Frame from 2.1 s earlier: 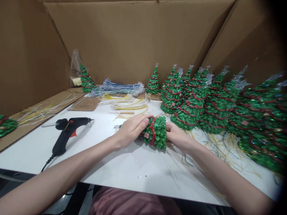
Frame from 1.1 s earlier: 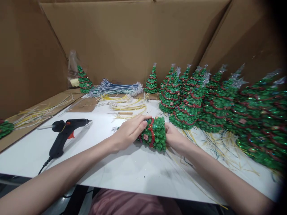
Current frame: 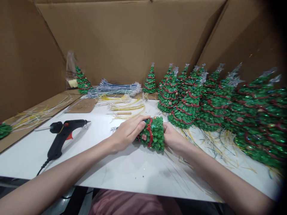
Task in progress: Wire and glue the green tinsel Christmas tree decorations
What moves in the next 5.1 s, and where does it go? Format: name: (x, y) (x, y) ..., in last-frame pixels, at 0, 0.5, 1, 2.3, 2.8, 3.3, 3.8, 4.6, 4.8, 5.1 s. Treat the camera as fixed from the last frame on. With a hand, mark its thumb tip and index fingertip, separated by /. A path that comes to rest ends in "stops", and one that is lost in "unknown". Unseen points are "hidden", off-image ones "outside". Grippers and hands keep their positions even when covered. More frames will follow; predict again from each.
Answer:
right hand: (146, 136)/(143, 132) (145, 138)/(147, 133) (146, 136)/(148, 134) (146, 137)/(147, 133) (147, 138)/(146, 134) (147, 138)/(150, 135) (148, 139)/(155, 136) (147, 138)/(145, 134) stops

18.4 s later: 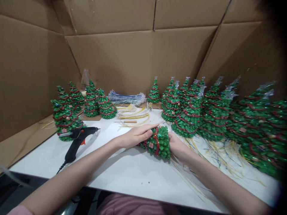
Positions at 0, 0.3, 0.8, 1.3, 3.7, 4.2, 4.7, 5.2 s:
right hand: (151, 145)/(148, 140) (151, 145)/(148, 140) (153, 144)/(152, 144) (152, 148)/(148, 139) (154, 146)/(148, 140) (153, 148)/(149, 141) (153, 146)/(150, 140) (153, 147)/(152, 142)

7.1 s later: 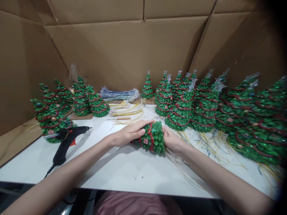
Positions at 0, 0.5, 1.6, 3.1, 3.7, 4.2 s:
left hand: (146, 131)/(155, 121) (148, 128)/(154, 120) (153, 129)/(157, 120) (128, 112)/(131, 108) (128, 117)/(126, 118) (145, 127)/(140, 127)
right hand: (147, 137)/(148, 136) (145, 142)/(143, 136) (147, 138)/(144, 133) (146, 142)/(145, 135) stops

